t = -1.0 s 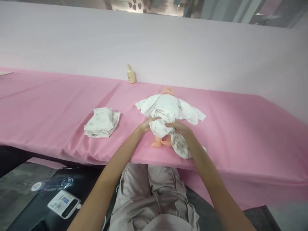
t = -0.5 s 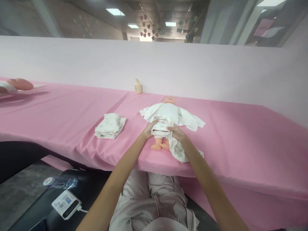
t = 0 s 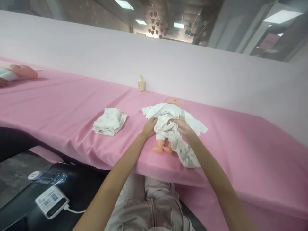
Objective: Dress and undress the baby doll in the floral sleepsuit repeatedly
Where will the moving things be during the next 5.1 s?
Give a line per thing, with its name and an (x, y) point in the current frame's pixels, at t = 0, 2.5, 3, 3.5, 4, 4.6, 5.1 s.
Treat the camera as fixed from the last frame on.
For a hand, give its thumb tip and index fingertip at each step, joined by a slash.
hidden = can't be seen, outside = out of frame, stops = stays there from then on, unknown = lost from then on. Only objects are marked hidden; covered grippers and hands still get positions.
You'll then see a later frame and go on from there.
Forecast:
floral sleepsuit pants: (175, 137) (167, 143) (165, 143) (164, 143) (167, 140) stops
right hand: (168, 120)/(169, 116) (159, 130)/(157, 128) (158, 134)/(157, 122) (161, 138)/(157, 129) (168, 130)/(167, 131) (168, 125)/(170, 128) (168, 125)/(167, 125)

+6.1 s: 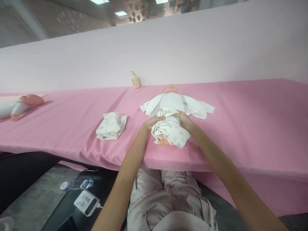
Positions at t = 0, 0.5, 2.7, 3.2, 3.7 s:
left hand: (166, 117)/(170, 115) (167, 127)/(171, 116) unknown

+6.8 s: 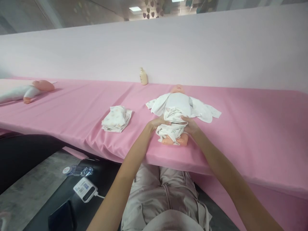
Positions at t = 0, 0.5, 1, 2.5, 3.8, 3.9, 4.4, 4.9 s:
floral sleepsuit pants: (172, 126) (172, 127) (171, 127) (176, 131) (182, 126) stops
left hand: (171, 125)/(176, 118) (173, 118)/(163, 123) unknown
right hand: (178, 115)/(175, 117) (177, 117)/(174, 117) (178, 116)/(180, 123) (181, 115)/(184, 109) (182, 114)/(178, 111) (188, 112)/(181, 112) (193, 108)/(194, 110) (190, 114)/(190, 107)

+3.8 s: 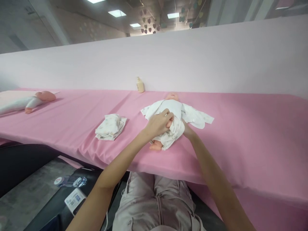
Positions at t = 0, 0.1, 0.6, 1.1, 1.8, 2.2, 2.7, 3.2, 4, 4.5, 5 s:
floral sleepsuit pants: (172, 133) (172, 132) (172, 132) (172, 134) (171, 135) (169, 135) (168, 136) (168, 138) (170, 136) (172, 133) (174, 135)
left hand: (168, 125)/(171, 121) (167, 125)/(169, 121) (176, 148)/(181, 147) (170, 120)/(170, 123) (161, 121)/(162, 125) (161, 120)/(166, 122) (157, 121)/(165, 122) (159, 127)/(164, 127) (161, 123)/(162, 126) (161, 119)/(160, 122) (162, 121)/(156, 123)
right hand: (172, 121)/(169, 118) (176, 119)/(171, 120) (182, 115)/(184, 117) (180, 121)/(180, 114) (179, 124)/(181, 125) (177, 124)/(177, 122) (173, 128)/(170, 127) (172, 128)/(179, 131) (173, 123)/(177, 125) (180, 120)/(179, 124) (182, 120)/(184, 124)

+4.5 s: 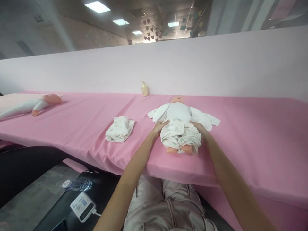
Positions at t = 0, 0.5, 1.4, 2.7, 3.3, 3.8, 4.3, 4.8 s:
floral long-sleeved sleepsuit top: (182, 114) (182, 114) (182, 114) (182, 114) (177, 113) (176, 112) (177, 112) (174, 104)
left hand: (170, 122)/(169, 124) (171, 124)/(165, 126) (166, 111)/(167, 115) (165, 109)/(165, 115) (166, 111)/(164, 113) (164, 107)/(161, 108) (174, 106)/(179, 103) (172, 105)/(171, 109)
right hand: (189, 122)/(188, 126) (191, 122)/(193, 126) (193, 113)/(192, 121) (194, 111)/(188, 117) (187, 114)/(190, 115) (188, 108)/(191, 110) (198, 113)/(198, 112) (183, 94)/(179, 95)

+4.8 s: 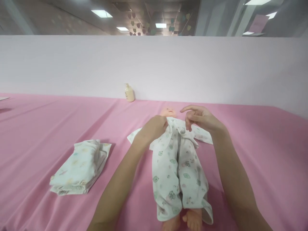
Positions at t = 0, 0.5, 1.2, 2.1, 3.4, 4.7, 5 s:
left hand: (168, 126)/(167, 131) (166, 119)/(166, 122) (172, 117)/(172, 116) (169, 117)/(171, 117) (167, 118)/(167, 115) (170, 124)/(171, 119) (172, 121)/(172, 117)
right hand: (187, 114)/(178, 111) (174, 121)/(177, 123) (174, 116)/(176, 119) (175, 118)/(176, 119) (171, 117)/(174, 119) (178, 123)/(183, 121) (177, 123)/(173, 126)

